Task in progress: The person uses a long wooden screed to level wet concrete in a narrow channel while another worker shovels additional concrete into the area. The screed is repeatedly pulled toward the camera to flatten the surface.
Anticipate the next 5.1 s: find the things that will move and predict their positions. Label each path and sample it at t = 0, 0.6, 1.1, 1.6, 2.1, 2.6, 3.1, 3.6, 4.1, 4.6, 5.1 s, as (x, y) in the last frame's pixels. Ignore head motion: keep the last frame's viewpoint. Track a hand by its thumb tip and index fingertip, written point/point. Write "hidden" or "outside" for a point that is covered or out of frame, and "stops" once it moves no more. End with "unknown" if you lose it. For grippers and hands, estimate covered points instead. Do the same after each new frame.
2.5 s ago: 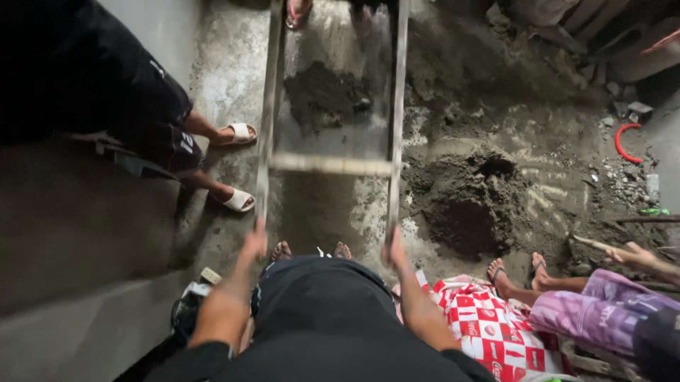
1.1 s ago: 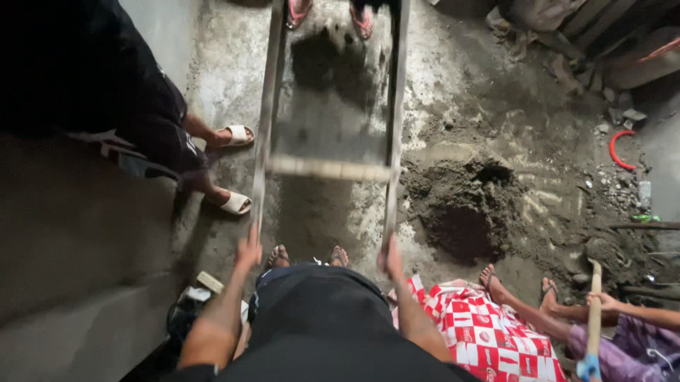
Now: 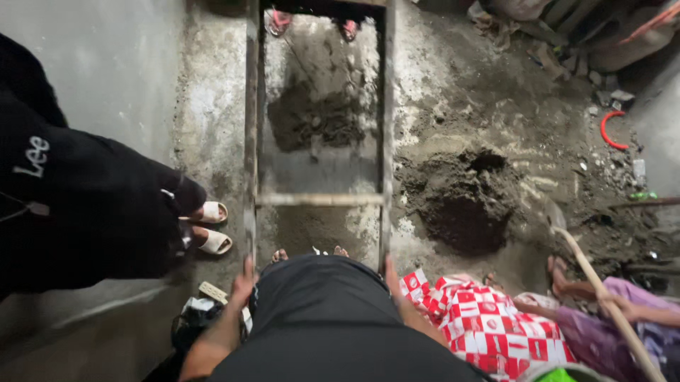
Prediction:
wooden-framed mesh sieve with long handles: (321, 111) (321, 88) (318, 59) (317, 107) (318, 47) (315, 108) (321, 51) (319, 93) (323, 57) (324, 79) (321, 84)
left hand: (253, 248)/(254, 267) (251, 233)/(255, 247) (248, 169)/(255, 192) (249, 242)/(256, 271) (246, 138)/(252, 165) (251, 239)/(258, 268) (251, 153)/(254, 168) (253, 228)/(257, 237) (250, 175)/(256, 194) (253, 202)/(260, 228) (253, 214)/(258, 230)
right hand: (388, 252)/(381, 264) (390, 227)/(376, 243) (391, 170)/(382, 188) (383, 244)/(371, 263) (399, 140)/(388, 156) (380, 245)/(366, 263) (398, 147)/(388, 169) (388, 226)/(374, 244) (397, 177)/(384, 193) (391, 207)/(380, 223) (391, 215)/(384, 227)

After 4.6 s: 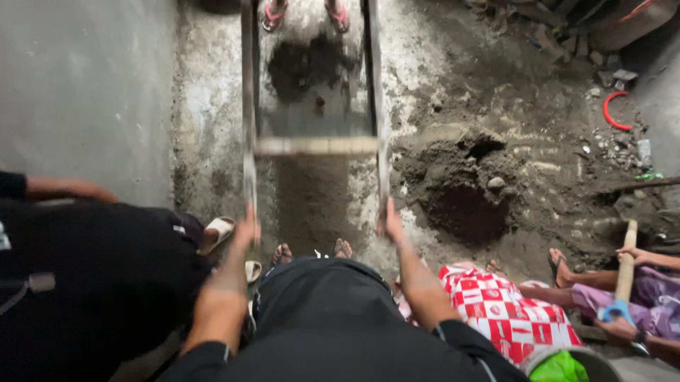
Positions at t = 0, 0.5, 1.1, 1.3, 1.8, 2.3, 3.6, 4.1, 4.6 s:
wooden-framed mesh sieve with long handles: (314, 72) (311, 77) (311, 41) (310, 66) (309, 67) (311, 97) (307, 40) (309, 106) (312, 33)
left hand: (249, 197)/(257, 223) (249, 210)/(255, 225) (241, 128)/(247, 142) (250, 197)/(250, 203) (248, 194)/(241, 183) (248, 239)/(257, 266) (241, 134)/(248, 165) (253, 256)/(251, 265) (244, 115)/(255, 144)
right hand: (386, 198)/(376, 214) (387, 206)/(381, 218) (390, 127)/(388, 143) (388, 183)/(384, 196) (382, 181)/(376, 199) (379, 239)/(381, 235) (385, 136)/(380, 153) (383, 244)/(381, 258) (400, 115)/(393, 132)

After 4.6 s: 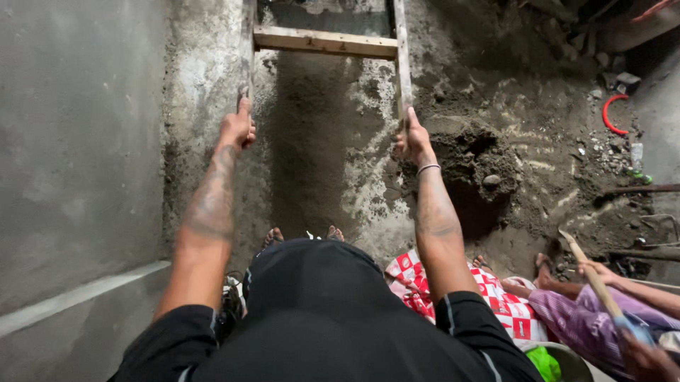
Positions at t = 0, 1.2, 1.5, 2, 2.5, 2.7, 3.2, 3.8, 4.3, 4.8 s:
wooden-framed mesh sieve with long handles: (324, 18) (315, 84) (315, 75) (320, 60) (320, 47) (320, 25) (316, 91) (302, 63) (219, 39) (313, 68)
left hand: (248, 101)/(258, 131) (253, 227)/(253, 222) (254, 204)/(261, 226) (253, 192)/(255, 197) (251, 166)/(261, 191) (248, 115)/(255, 142) (249, 226)/(257, 247) (216, 170)/(225, 192) (105, 160)/(118, 183) (234, 206)/(245, 202)
right hand: (408, 110)/(399, 127) (384, 220)/(370, 237) (387, 211)/(372, 233) (394, 189)/(388, 198) (392, 171)/(377, 192) (403, 122)/(391, 140) (375, 233)/(368, 243) (349, 195)/(350, 204) (284, 195)/(290, 194) (372, 207)/(373, 210)

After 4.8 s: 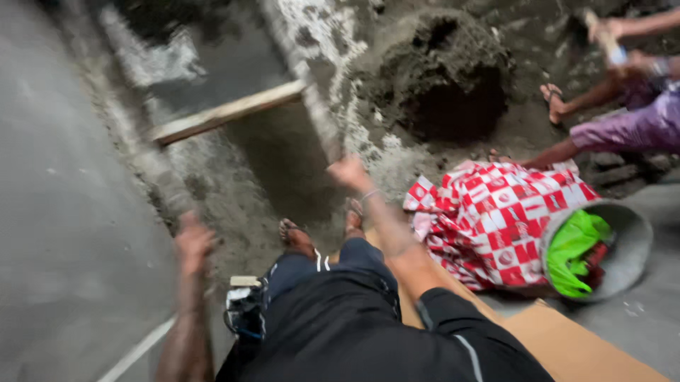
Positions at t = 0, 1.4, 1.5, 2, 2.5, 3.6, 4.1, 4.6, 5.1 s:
wooden-framed mesh sieve with long handles: (193, 53) (198, 35) (196, 38) (196, 46) (223, 43) (242, 39) (236, 38) (237, 33) (233, 38)
left hand: (195, 226)/(207, 216) (194, 186)/(204, 192) (189, 188)/(199, 195) (200, 188)/(212, 201) (247, 194)/(245, 204) (256, 194)/(253, 203) (247, 193)/(244, 200) (251, 190)/(248, 198) (251, 198)/(248, 207)
right hand: (337, 159)/(341, 161) (322, 138)/(325, 156) (320, 143)/(322, 159) (325, 139)/(328, 157) (349, 139)/(353, 155) (360, 142)/(364, 156) (354, 143)/(357, 158) stops

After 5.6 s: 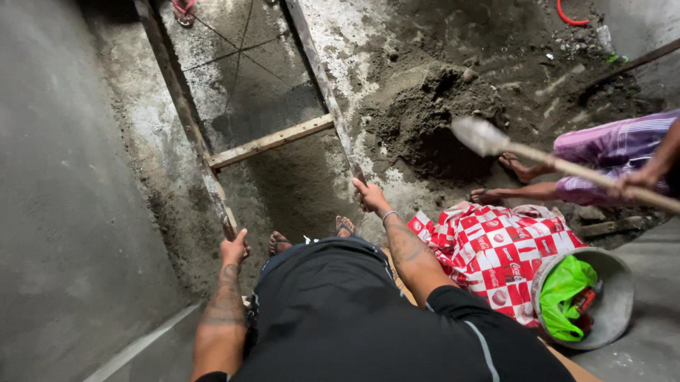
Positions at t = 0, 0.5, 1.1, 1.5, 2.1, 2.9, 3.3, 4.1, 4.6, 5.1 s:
wooden-framed mesh sieve with long handles: (246, 71) (249, 74) (248, 66) (253, 70) (246, 66) (250, 85) (218, 39) (225, 46) (239, 79) (238, 70)
left hand: (249, 223)/(245, 233) (247, 221)/(244, 231) (240, 214)/(236, 225) (244, 217)/(240, 228) (230, 204)/(241, 224) (236, 234)/(255, 253) (188, 157)/(203, 179) (187, 157)/(208, 180) (223, 238)/(242, 262) (226, 223)/(236, 242)
right hand: (351, 179)/(354, 193) (351, 177)/(355, 190) (348, 176)/(349, 190) (352, 176)/(354, 190) (352, 166)/(354, 182) (366, 192)/(364, 217) (345, 117)/(341, 143) (346, 114)/(342, 139) (355, 193)/(354, 211) (357, 177)/(354, 197)

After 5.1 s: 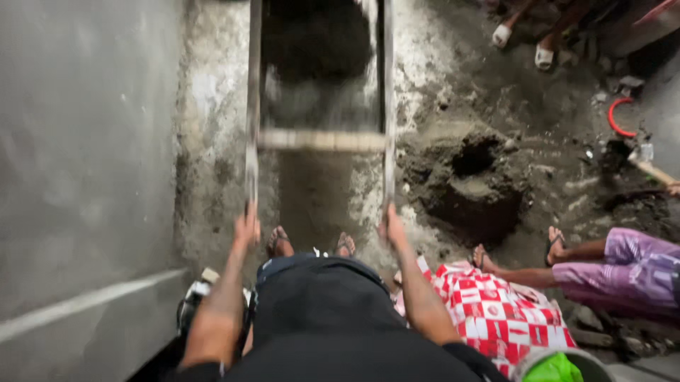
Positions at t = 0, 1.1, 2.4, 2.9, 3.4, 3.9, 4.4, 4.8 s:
wooden-framed mesh sieve with long handles: (321, 67) (320, 77) (323, 33) (320, 66) (318, 61) (316, 37) (316, 83) (319, 32)
left hand: (256, 200)/(259, 221) (254, 221)/(266, 249) (242, 131)/(253, 159) (251, 207)/(261, 234) (246, 196)/(254, 214) (245, 150)/(251, 179) (250, 229)/(259, 254) (241, 135)/(249, 162)
right hand: (391, 201)/(381, 218) (388, 224)/(375, 243) (405, 138)/(394, 153) (390, 209)/(375, 236) (397, 191)/(385, 213) (393, 155)/(382, 184) (384, 233)/(371, 253) (395, 141)/(383, 166)

